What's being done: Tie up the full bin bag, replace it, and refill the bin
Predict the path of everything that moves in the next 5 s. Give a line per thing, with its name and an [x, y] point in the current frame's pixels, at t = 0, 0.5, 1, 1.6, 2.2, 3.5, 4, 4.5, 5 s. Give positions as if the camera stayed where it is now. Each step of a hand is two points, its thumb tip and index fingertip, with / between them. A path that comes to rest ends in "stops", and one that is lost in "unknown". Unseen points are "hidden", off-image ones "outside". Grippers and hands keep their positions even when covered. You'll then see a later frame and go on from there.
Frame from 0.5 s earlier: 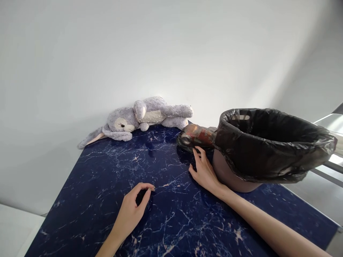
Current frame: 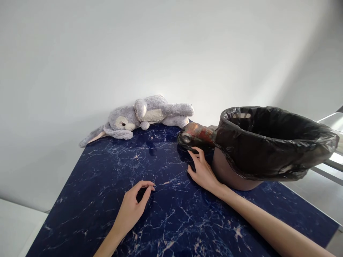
thin black plastic bag: [196, 137] [196, 137] [196, 137] [196, 137] [196, 137] [196, 137] [197, 138] [183, 161] [167, 169]
left hand: [152, 186]/[155, 187] [142, 179]/[145, 180] [143, 179]/[146, 181] [142, 178]/[145, 180] [131, 188]/[131, 183] [121, 205]/[118, 188] stops
right hand: [190, 165]/[186, 152] [189, 165]/[184, 158] [188, 167]/[183, 162] [188, 166]/[184, 156] [188, 165]/[183, 155] [193, 161]/[195, 145] [190, 164]/[190, 147] [175, 200]/[162, 182] [181, 184]/[178, 171]

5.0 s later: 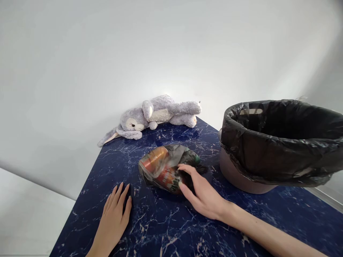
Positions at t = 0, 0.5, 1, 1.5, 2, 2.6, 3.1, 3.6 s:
thin black plastic bag: [169, 168] [162, 165] [159, 173] [160, 169] [162, 186] [149, 184] [150, 183] [142, 196]
left hand: [130, 199]/[129, 185] [130, 199]/[129, 185] [148, 217]/[158, 203] [149, 206]/[146, 190] [145, 211]/[151, 199] [110, 190]/[114, 184] [142, 209]/[146, 194] [141, 207]/[138, 197]
right hand: [183, 183]/[180, 170] [187, 180]/[182, 171] [180, 193]/[170, 182] [175, 195]/[171, 189] [172, 246]/[163, 219] [171, 199]/[173, 199] [174, 197]/[176, 197] [170, 195]/[170, 200]

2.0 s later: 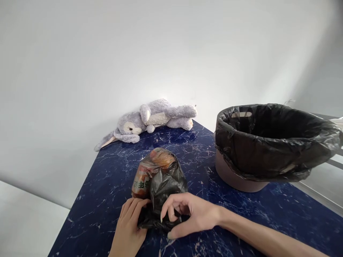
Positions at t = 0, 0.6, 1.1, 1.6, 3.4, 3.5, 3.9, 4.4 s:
thin black plastic bag: [160, 187] [147, 186] [148, 184] [141, 198] [132, 195] stops
left hand: [144, 215]/[150, 203] [108, 194]/[112, 188] [141, 212]/[144, 198] [139, 211]/[136, 201] [94, 194]/[86, 194] [96, 195]/[89, 194] unknown
right hand: [170, 246]/[161, 220] [169, 200]/[171, 201] [171, 198]/[174, 198] [168, 196]/[169, 202] [174, 197]/[170, 200] stops

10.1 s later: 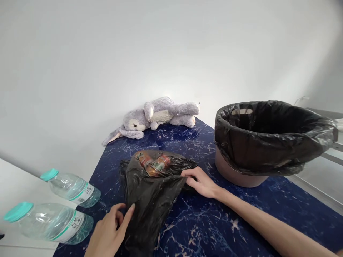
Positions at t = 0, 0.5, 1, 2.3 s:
thin black plastic bag: [154, 193] [162, 198] [169, 199] [167, 201]
left hand: [132, 210]/[126, 211] [148, 217]/[145, 222] [161, 222]/[164, 213] [138, 184]/[157, 174]
right hand: [183, 179]/[188, 188] [182, 167]/[185, 177] [172, 196]/[178, 199] [186, 168]/[184, 162]

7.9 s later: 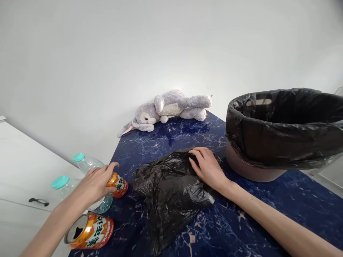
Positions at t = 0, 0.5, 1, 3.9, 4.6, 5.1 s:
thin black plastic bag: [173, 191] [174, 191] [175, 194] [164, 193] [185, 188] [176, 188]
left hand: [114, 183]/[117, 167] [153, 199]/[157, 182] [159, 196]/[162, 190] [122, 198]/[104, 178] [160, 171]/[161, 164] [183, 189]/[183, 169]
right hand: [192, 159]/[189, 153] [183, 180]/[179, 169] [191, 161]/[186, 156] [219, 202]/[217, 207] [219, 188]/[216, 191] [209, 194]/[199, 177]

